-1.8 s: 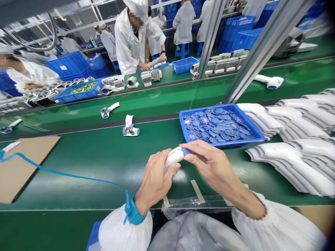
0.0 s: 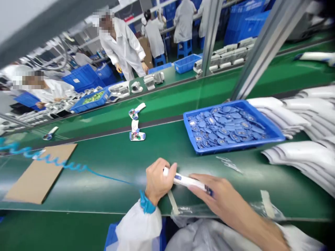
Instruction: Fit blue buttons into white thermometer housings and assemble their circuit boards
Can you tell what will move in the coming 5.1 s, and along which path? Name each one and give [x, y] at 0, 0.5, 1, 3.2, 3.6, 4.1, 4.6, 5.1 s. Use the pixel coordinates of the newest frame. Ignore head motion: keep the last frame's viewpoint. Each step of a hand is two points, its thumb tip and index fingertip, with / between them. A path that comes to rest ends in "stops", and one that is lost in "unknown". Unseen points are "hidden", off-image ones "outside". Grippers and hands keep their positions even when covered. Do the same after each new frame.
white thermometer body with circuit board: [184, 180] [204, 89] stops
white thermometer housing shell: [186, 183] [204, 89] stops
white thermometer body with circuit board: [136, 112] [141, 114] [147, 116] [200, 178] [220, 174] [197, 181] [174, 177] [166, 166]
white thermometer housing shell: hidden hidden hidden [204, 185] [212, 182] [193, 184] [183, 179] [174, 162]

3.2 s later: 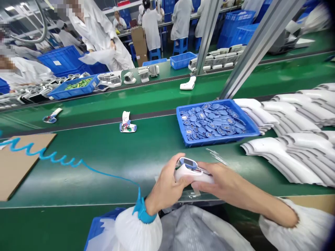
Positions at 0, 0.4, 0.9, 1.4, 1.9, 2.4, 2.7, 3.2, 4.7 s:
white thermometer body with circuit board: [189, 166] [205, 162] [188, 167] [171, 166] [160, 156] [165, 154] [172, 151] [173, 152] [164, 169]
white thermometer housing shell: [191, 175] [200, 172] [181, 173] [174, 170] [164, 154] [167, 157] [172, 154] [174, 155] [166, 171]
blue oval button cap: hidden hidden hidden hidden [189, 129] [178, 135] [179, 142] [182, 144] hidden
left hand: [194, 177]/[186, 157] [188, 176]/[184, 158] [194, 179]/[189, 173] [186, 176]/[180, 167] [160, 165]/[158, 154] [169, 151]/[168, 153] [178, 154]/[177, 151] [180, 156]/[179, 148] [138, 153]/[151, 166]
right hand: [193, 183]/[196, 179] [204, 179]/[203, 182] [179, 154]/[187, 163] [168, 145]/[176, 161] [190, 131]/[189, 129] [183, 137]/[180, 137] [185, 144]/[179, 143] [190, 145]/[179, 144] [179, 168]/[181, 182]

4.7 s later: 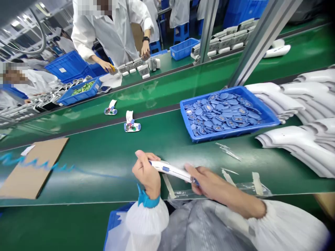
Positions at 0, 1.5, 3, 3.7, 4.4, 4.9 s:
white thermometer body with circuit board: [169, 169] [207, 76] stops
white thermometer housing shell: [172, 171] [207, 76] stops
white thermometer body with circuit board: [111, 109] [116, 91] [183, 161] [187, 173] [196, 165] [194, 168]
left hand: [142, 154]/[156, 166] [118, 88]/[120, 92] [187, 162]/[188, 160] [192, 176]/[189, 170] [193, 169]/[197, 165] [188, 160]/[187, 161]
right hand: [185, 166]/[188, 180] [202, 155]/[198, 147] [183, 156]/[189, 147] [208, 151]/[207, 157] [188, 161]/[188, 156] [299, 150]/[310, 145]

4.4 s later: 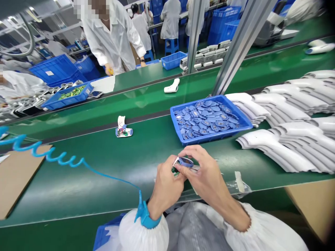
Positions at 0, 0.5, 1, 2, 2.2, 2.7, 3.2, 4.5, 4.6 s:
white thermometer body with circuit board: [184, 164] [187, 165] [171, 164] [176, 171] [176, 173] [161, 181] [161, 182] [144, 153] [152, 153]
white thermometer housing shell: [263, 138] [270, 140] [224, 151] [176, 175] [174, 176] [168, 181] [167, 182] [152, 156] [159, 156]
left hand: [183, 170]/[187, 167] [178, 162]/[178, 163] [175, 158]/[177, 157] [189, 178]/[185, 166] [188, 180]/[183, 168] [189, 182]/[188, 180] [192, 181]/[184, 173] [167, 158]/[164, 156] [174, 158]/[170, 156]
right hand: [179, 162]/[179, 157] [271, 149]/[279, 145] [239, 163]/[240, 151] [187, 174]/[184, 167] [187, 176]/[184, 167] [168, 156]/[183, 169] [172, 150]/[180, 164] [174, 147]/[173, 142] [172, 150]/[170, 145]

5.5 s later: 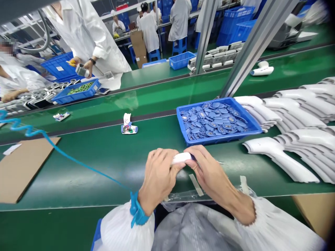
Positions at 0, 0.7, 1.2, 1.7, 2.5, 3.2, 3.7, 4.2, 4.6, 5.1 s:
white thermometer body with circuit board: [181, 157] [171, 166] [165, 164] [170, 93] stops
white thermometer housing shell: [181, 159] [175, 168] [167, 166] [170, 93] stops
white thermometer body with circuit board: [129, 126] [129, 126] [129, 126] [130, 127] [177, 148] [194, 165] [183, 166] [185, 165] [184, 162] [183, 172]
white thermometer housing shell: [273, 150] [273, 150] [273, 150] [273, 150] [273, 150] [273, 150] [246, 156] [219, 162] [187, 170] [177, 178]
left hand: [180, 160]/[179, 156] [151, 150]/[160, 161] [158, 148]/[154, 159] [129, 109]/[125, 113] [173, 177]/[169, 173] [192, 168]/[189, 166] [188, 161]/[185, 159] [184, 155]/[189, 162] [189, 166]/[188, 164] [189, 178]/[188, 174]
right hand: [188, 159]/[184, 155] [178, 160]/[181, 176] [170, 173]/[171, 170] [190, 169]/[188, 160] [174, 158]/[175, 166] [206, 167]/[204, 171] unknown

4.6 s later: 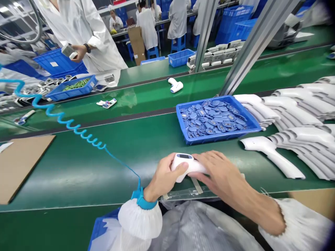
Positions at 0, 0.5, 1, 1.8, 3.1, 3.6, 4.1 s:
white thermometer body with circuit board: [184, 159] [181, 171] [170, 166] [151, 155] [178, 154] [168, 163] [158, 170]
white thermometer housing shell: [188, 167] [179, 175] [164, 169] [149, 154] [178, 155] [169, 165] [159, 172]
blue oval button cap: hidden hidden hidden [190, 121] [190, 152] hidden hidden
left hand: [190, 163]/[188, 161] [189, 175]/[188, 171] [168, 175]/[164, 171] [155, 146]/[156, 150] [179, 156]/[177, 152] [162, 148]/[160, 159] [148, 140]/[146, 156]
right hand: [193, 170]/[193, 158] [174, 148]/[183, 165] [190, 131]/[189, 136] [190, 122]/[188, 123] [184, 152]/[179, 150] [180, 162]/[183, 169] [162, 175]/[165, 177]

